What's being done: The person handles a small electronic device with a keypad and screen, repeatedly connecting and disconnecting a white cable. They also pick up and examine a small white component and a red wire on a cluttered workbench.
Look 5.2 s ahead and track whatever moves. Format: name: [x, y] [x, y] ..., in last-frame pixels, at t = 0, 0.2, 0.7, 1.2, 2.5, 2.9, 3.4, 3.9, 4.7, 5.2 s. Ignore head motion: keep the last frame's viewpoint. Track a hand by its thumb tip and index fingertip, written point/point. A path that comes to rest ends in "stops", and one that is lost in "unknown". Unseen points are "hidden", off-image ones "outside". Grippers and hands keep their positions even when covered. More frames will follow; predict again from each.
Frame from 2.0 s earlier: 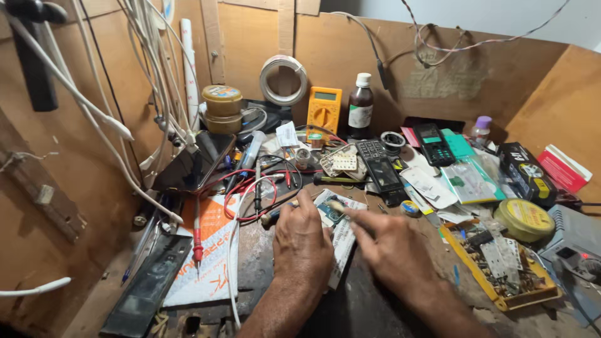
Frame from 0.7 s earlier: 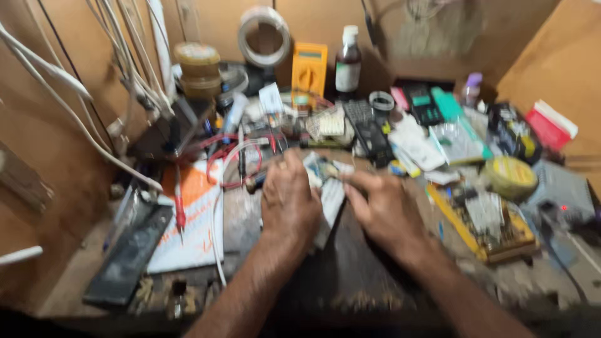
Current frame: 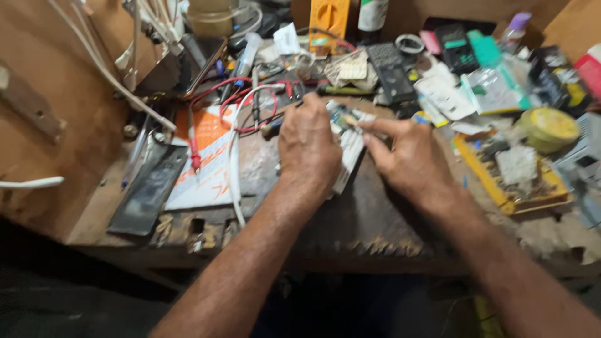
phone circuit board with screen: [335, 120] [340, 119] [338, 120] [338, 119] [336, 117] [333, 107] [354, 110] [342, 136] [338, 129] [338, 128]
green and white toothbrush: [364, 127] [362, 129] [362, 124] [355, 130] [411, 106] [416, 126] [448, 156] stops
small metal shield cover: hidden hidden hidden hidden [380, 135] [380, 135] [380, 135] [380, 135] [353, 118] [337, 108]
left hand: [328, 131]/[317, 114] [329, 132]/[318, 114] [327, 133]/[318, 114] [328, 132]/[319, 114] [328, 131]/[315, 110] [326, 127]/[307, 82] [356, 132]/[327, 81] [343, 130]/[336, 120] [332, 119]/[334, 111] [330, 118]/[334, 106]
right hand: [368, 143]/[365, 131] [365, 138]/[360, 125] [362, 136]/[358, 121] [361, 140]/[356, 127] [409, 116]/[410, 105] [417, 133]/[425, 122] [372, 115]/[361, 123] [390, 107]/[384, 109] [368, 107]/[366, 108] [346, 105]/[351, 110]

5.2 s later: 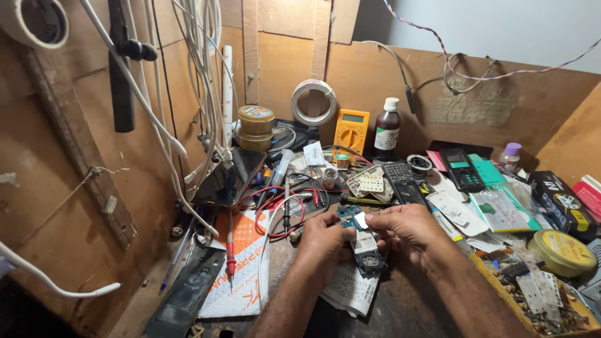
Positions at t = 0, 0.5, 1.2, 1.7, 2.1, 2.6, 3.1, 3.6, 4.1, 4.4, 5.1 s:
left hand: [354, 229]/[357, 218] [353, 230]/[355, 218] [353, 230]/[354, 220] [356, 230]/[354, 223] [357, 220]/[352, 218] [357, 222]/[353, 220] [356, 219]/[352, 222] [348, 216]/[351, 222] [349, 216]/[352, 222] [350, 218]/[352, 223] [356, 226]/[354, 222]
right hand: [369, 217]/[373, 220] [367, 216]/[371, 223] [361, 216]/[367, 228] [362, 217]/[366, 228] [363, 219]/[365, 226] [367, 217]/[362, 221] [366, 218]/[366, 221] [363, 230]/[361, 223] [368, 221]/[360, 225] stops

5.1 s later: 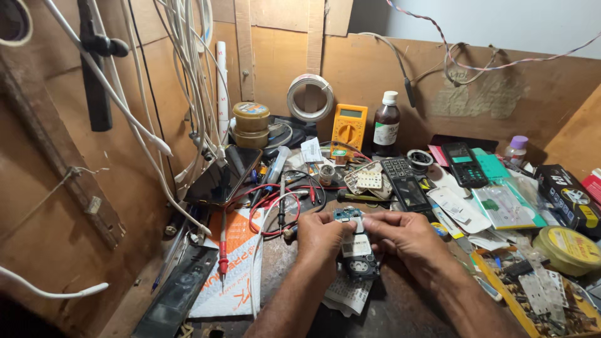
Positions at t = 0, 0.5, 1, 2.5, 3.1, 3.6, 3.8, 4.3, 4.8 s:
phone circuit board with screen: [355, 243] [355, 243] [355, 244] [357, 241] [381, 210] [361, 230] [354, 227] [349, 228] [349, 230]
left hand: [353, 224]/[351, 219] [351, 221]/[351, 221] [341, 213]/[350, 214] [344, 214]/[343, 202] [333, 202]/[339, 217] [355, 220]/[357, 218] [350, 219]/[351, 220] [345, 219]/[341, 212] [336, 219]/[339, 211]
right hand: [367, 222]/[358, 223] [365, 217]/[361, 223] [360, 225]/[355, 220] [384, 242]/[366, 212] [389, 222]/[384, 213] [370, 214]/[362, 222] [383, 195]/[383, 210] [365, 178]/[373, 160] [370, 168]/[374, 167]

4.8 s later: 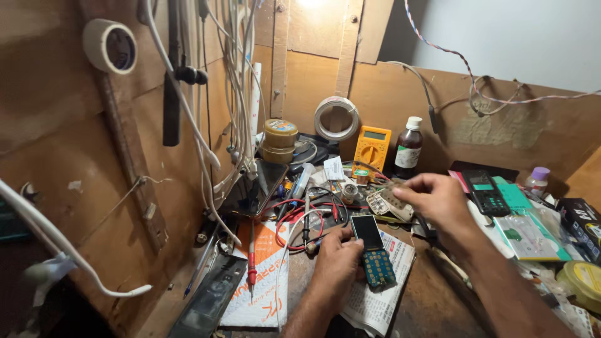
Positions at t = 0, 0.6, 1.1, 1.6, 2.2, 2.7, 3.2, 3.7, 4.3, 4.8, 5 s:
phone circuit board with screen: [374, 251] [373, 248] [368, 236] [370, 231] [373, 232] stops
white keypad membrane: [393, 196] [412, 217] [419, 229] [417, 234] [397, 239] hidden hidden hidden hidden hidden hidden
left hand: [361, 239]/[364, 231] [361, 242]/[367, 231] [368, 253]/[363, 226] [365, 241]/[363, 215] [370, 241]/[374, 218] stops
right hand: [396, 192]/[399, 191] [410, 234]/[407, 210] [420, 229]/[414, 233] [414, 237]/[413, 218] [383, 237]/[386, 237] [383, 238]/[386, 238] [382, 239]/[386, 240] stops

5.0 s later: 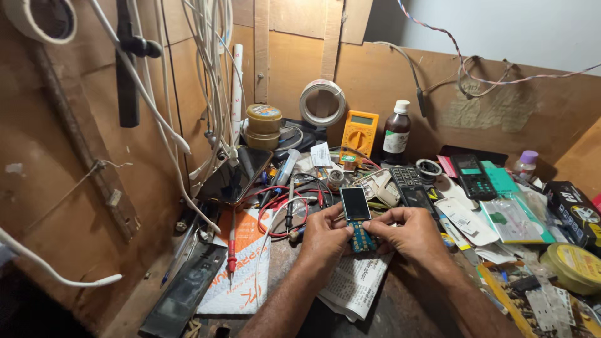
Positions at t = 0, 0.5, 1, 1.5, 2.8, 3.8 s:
white keypad membrane: hidden hidden [404, 217] [370, 227] [361, 231] [361, 231]
left hand: [354, 230]/[359, 201] [355, 227]/[362, 203] [349, 224]/[350, 201] [349, 225]/[347, 201] [357, 232]/[358, 207] [357, 233]/[361, 208]
right hand: [368, 224]/[372, 229] [368, 223]/[372, 228] [397, 218]/[395, 202] [380, 223]/[377, 224] [368, 229]/[374, 231] [367, 230]/[375, 231]

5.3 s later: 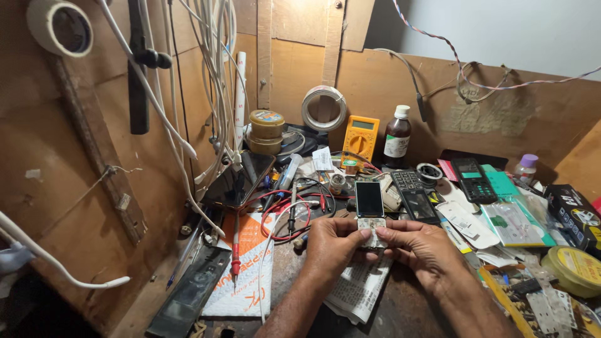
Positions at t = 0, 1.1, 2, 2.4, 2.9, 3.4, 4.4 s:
phone circuit board with screen: [371, 216] [361, 251] [367, 257] [381, 262] [378, 226] stops
white keypad membrane: [372, 232] [372, 255] [371, 259] [374, 261] [376, 260] stops
black smartphone: [239, 179] [239, 179] [239, 179] [239, 179] [239, 179] [250, 168] [243, 165]
left hand: [368, 229]/[370, 229] [366, 259]/[356, 252] [369, 262]/[360, 244] [367, 264]/[359, 240] [321, 242]/[323, 220] [247, 214]/[243, 192] [218, 181]/[221, 187]
right hand: [383, 229]/[381, 226] [377, 248]/[380, 253] [380, 236]/[388, 238] [390, 230]/[397, 225] [336, 213]/[338, 192] [294, 215]/[297, 195] [297, 225]/[298, 210]

